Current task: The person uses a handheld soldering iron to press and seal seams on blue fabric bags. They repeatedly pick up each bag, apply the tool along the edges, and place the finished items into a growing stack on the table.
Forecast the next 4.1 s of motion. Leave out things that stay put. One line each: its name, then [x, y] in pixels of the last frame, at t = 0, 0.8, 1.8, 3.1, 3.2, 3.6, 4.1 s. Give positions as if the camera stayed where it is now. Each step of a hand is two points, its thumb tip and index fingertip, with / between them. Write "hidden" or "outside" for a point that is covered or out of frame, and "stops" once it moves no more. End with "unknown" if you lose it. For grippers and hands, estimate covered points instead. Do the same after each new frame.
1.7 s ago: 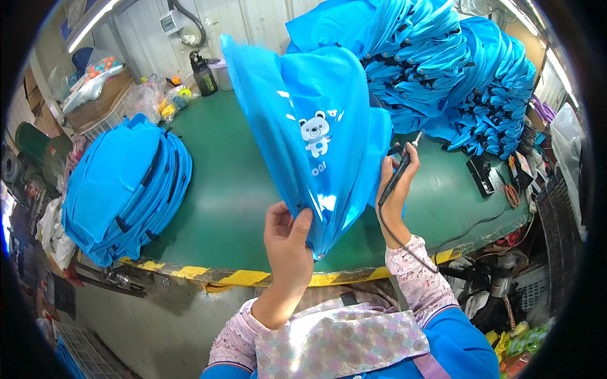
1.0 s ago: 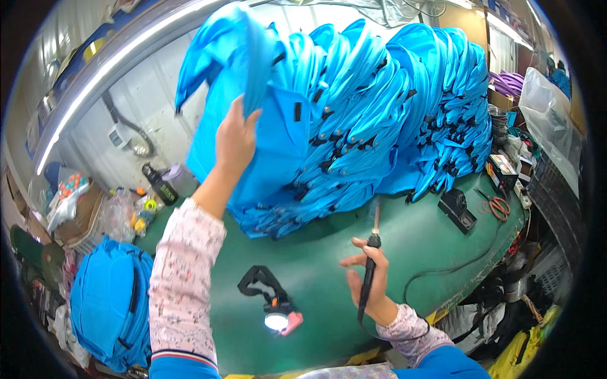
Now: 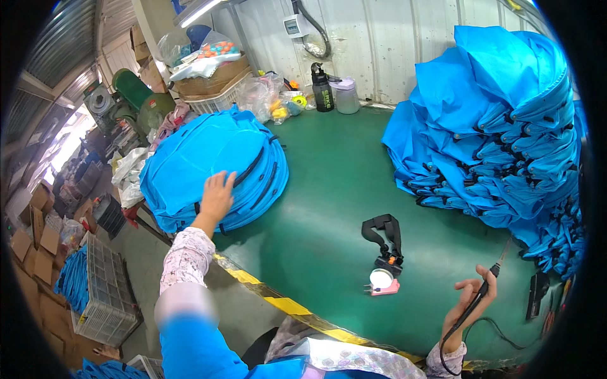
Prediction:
black soldering iron: [484, 288] [441, 282] [440, 273] [382, 359] [380, 361] [403, 354] [412, 296]
blue fabric bag with bear print: [204, 161] [239, 138] [359, 230] [377, 228] [378, 229] [379, 227] [382, 237]
left hand: [232, 195]/[233, 174] [169, 82]/[170, 65] [365, 295]/[366, 287] [378, 302]/[384, 289] [379, 302]/[384, 290] [376, 302]/[385, 290] [359, 298]/[362, 281]
right hand: [472, 286]/[488, 271] [416, 277]/[445, 261] [414, 256]/[445, 256] [376, 343]/[381, 338] [375, 345]/[379, 339] [384, 341]/[395, 332] [378, 297]/[404, 286]

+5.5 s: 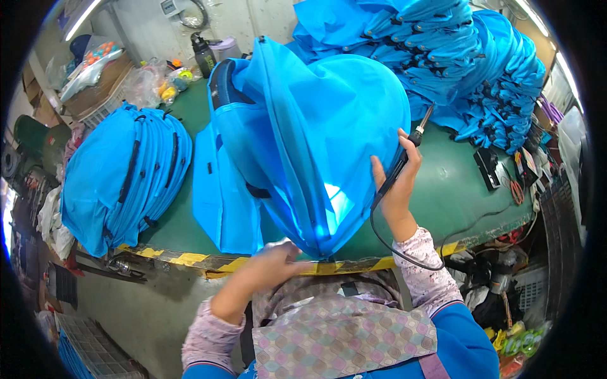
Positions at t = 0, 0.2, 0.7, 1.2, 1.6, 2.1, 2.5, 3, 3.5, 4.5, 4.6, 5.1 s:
black soldering iron: [402, 161] [390, 161] [487, 138] [355, 130] [357, 142] [367, 270] [367, 260] [374, 250] [354, 277] [379, 124] [406, 129] [426, 162]
blue fabric bag with bear print: [299, 152] [296, 143] [265, 147] [259, 146] [273, 145] [297, 146] [299, 145] [331, 145] [331, 147] [315, 87] [311, 58] outside
left hand: [308, 254]/[306, 239] [257, 133]/[221, 104] [176, 31]/outside [308, 271]/[293, 249] [300, 225]/[291, 209] [313, 218]/[305, 205] [314, 219]/[307, 208] [312, 233]/[306, 226] [312, 225]/[300, 227] [328, 170]/[302, 130] [313, 104]/[296, 67] [403, 0]/outside
right hand: [384, 159]/[402, 143] [371, 158]/[385, 140] [440, 132]/[488, 113] [332, 137]/[346, 108] [334, 146]/[347, 122] [351, 256]/[348, 248] [341, 247]/[344, 236] [347, 246]/[354, 227] [332, 263]/[331, 251] [334, 147]/[374, 98] [362, 145]/[400, 105] [405, 161]/[426, 146]

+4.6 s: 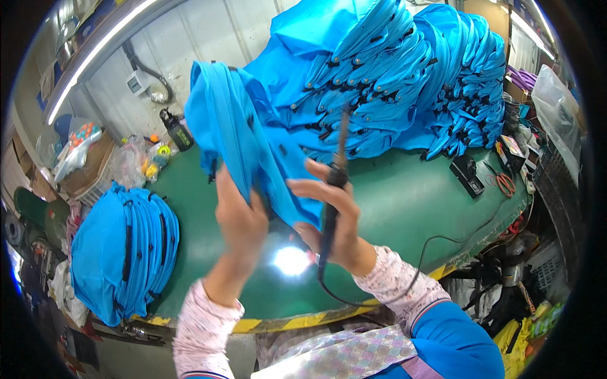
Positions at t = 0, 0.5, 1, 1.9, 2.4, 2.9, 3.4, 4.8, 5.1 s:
black soldering iron: [333, 199] [386, 202] [403, 197] [305, 220] [336, 196] [313, 226] [347, 320] [311, 264] [326, 267]
blue fabric bag with bear print: [247, 137] [328, 15] [305, 28] [305, 28] hidden hidden hidden hidden hidden
blue fabric bag with bear print: [106, 248] [106, 248] [106, 248] [146, 229] [228, 239] [241, 221] [241, 223] [253, 221] [254, 223]
left hand: [254, 188]/[228, 160] [333, 32]/[333, 15] [227, 224]/[234, 209] [59, 182]/[55, 164] [262, 329]/[249, 319] [298, 282]/[292, 268] [297, 276]/[293, 260] [264, 278]/[260, 262] [297, 279]/[287, 264]
right hand: [295, 225]/[318, 180] [364, 207]/[383, 186] [387, 202]/[397, 181] [277, 247]/[299, 197] [311, 197]/[325, 167] [295, 224]/[301, 212] [332, 312]/[325, 303] [285, 277]/[291, 257] [300, 270]/[310, 258]

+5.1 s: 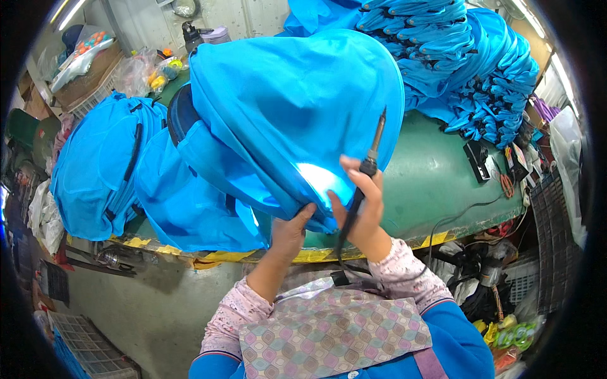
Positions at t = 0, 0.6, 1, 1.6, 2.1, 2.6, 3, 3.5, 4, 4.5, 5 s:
black soldering iron: [361, 188] [345, 250] [345, 256] [405, 147] [445, 156] [358, 125] [364, 137] [354, 258] [367, 235] [337, 260] [333, 232]
blue fabric bag with bear print: [275, 137] [281, 133] [282, 126] [278, 135] [251, 126] [290, 135] [272, 133] [285, 130] [287, 126] [297, 125] [300, 121]
left hand: [311, 205]/[302, 188] [306, 198]/[302, 190] [309, 201]/[305, 193] [292, 259]/[281, 249] [155, 59]/[168, 34] [230, 279]/[232, 241] [289, 206]/[282, 182] [301, 198]/[286, 172] [298, 197]/[283, 178] [291, 204]/[292, 201] [296, 204]/[291, 196]
right hand: [328, 189]/[351, 172] [320, 236]/[323, 221] [322, 241]/[324, 228] [382, 143]/[405, 125] [401, 145]/[449, 131] [326, 131]/[338, 106] [337, 138]/[358, 113] [333, 246]/[335, 234] [332, 227]/[341, 210] [311, 250]/[311, 234] [304, 220]/[304, 208]

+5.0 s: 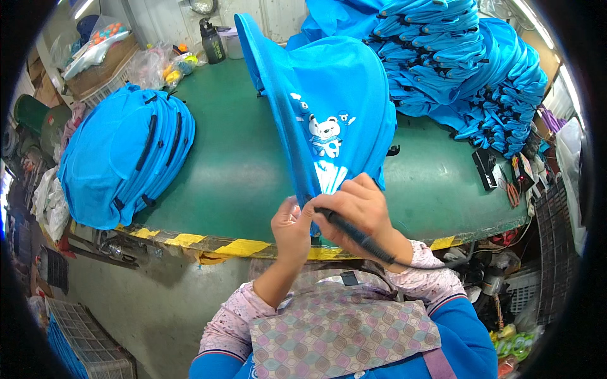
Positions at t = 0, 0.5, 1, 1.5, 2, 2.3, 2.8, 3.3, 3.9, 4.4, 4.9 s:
black soldering iron: [347, 228] [403, 135] [428, 143] [428, 158] [444, 156] [401, 173] [398, 149] [409, 117] [397, 153] [374, 254] [383, 234]
blue fabric bag with bear print: [322, 118] [319, 108] outside outside outside stops
blue fabric bag with bear print: [110, 153] [110, 153] [110, 153] [110, 153] [110, 153] [111, 150] [160, 114] [277, 132] [287, 133] [283, 129] [286, 125]
left hand: [310, 201]/[305, 193] [312, 185]/[282, 165] [341, 11]/outside [423, 6]/outside [226, 142]/[235, 127] [148, 175]/[147, 150] [93, 42]/[95, 29] [275, 221]/[260, 205] [324, 212]/[320, 197] [326, 202]/[320, 190] [320, 201]/[315, 190]
right hand: [320, 216]/[320, 204] [382, 131]/[407, 113] [399, 149]/[427, 127] [411, 159]/[426, 148] [431, 161]/[441, 141] [379, 182]/[395, 159] [370, 159]/[393, 127] [380, 107]/[416, 89] [363, 150]/[392, 133] [359, 239]/[359, 228] [353, 229]/[364, 207]

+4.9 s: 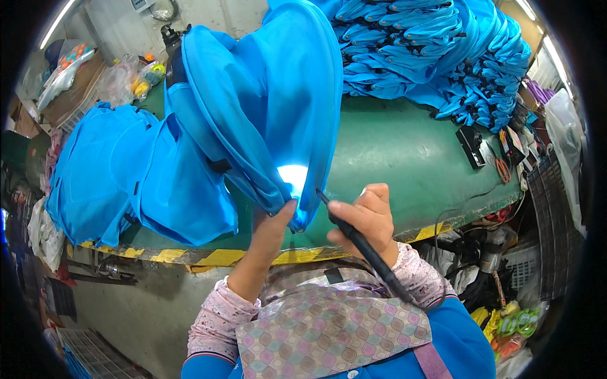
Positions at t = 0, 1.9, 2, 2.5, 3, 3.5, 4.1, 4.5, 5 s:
black soldering iron: [357, 238] [329, 227] [366, 205] [373, 128] [430, 123] [340, 123] [340, 263] [337, 242] [333, 264]
blue fabric bag with bear print: [249, 128] [260, 125] [261, 127] [245, 140] [214, 150] [233, 136] [265, 125] [268, 123] [270, 126]
left hand: [293, 203]/[287, 191] [285, 198]/[275, 186] [284, 201]/[273, 188] [146, 128]/[132, 119] [71, 59]/[88, 24] [267, 233]/[260, 215] [288, 205]/[275, 181] [287, 200]/[279, 184] [272, 216]/[270, 208]
right hand: [324, 234]/[333, 210] [296, 224]/[298, 206] [337, 195]/[346, 179] [351, 127]/[371, 107] [339, 144]/[430, 107] [301, 129]/[331, 104] [324, 252]/[322, 242] [315, 231]/[316, 219] [304, 258]/[306, 242]

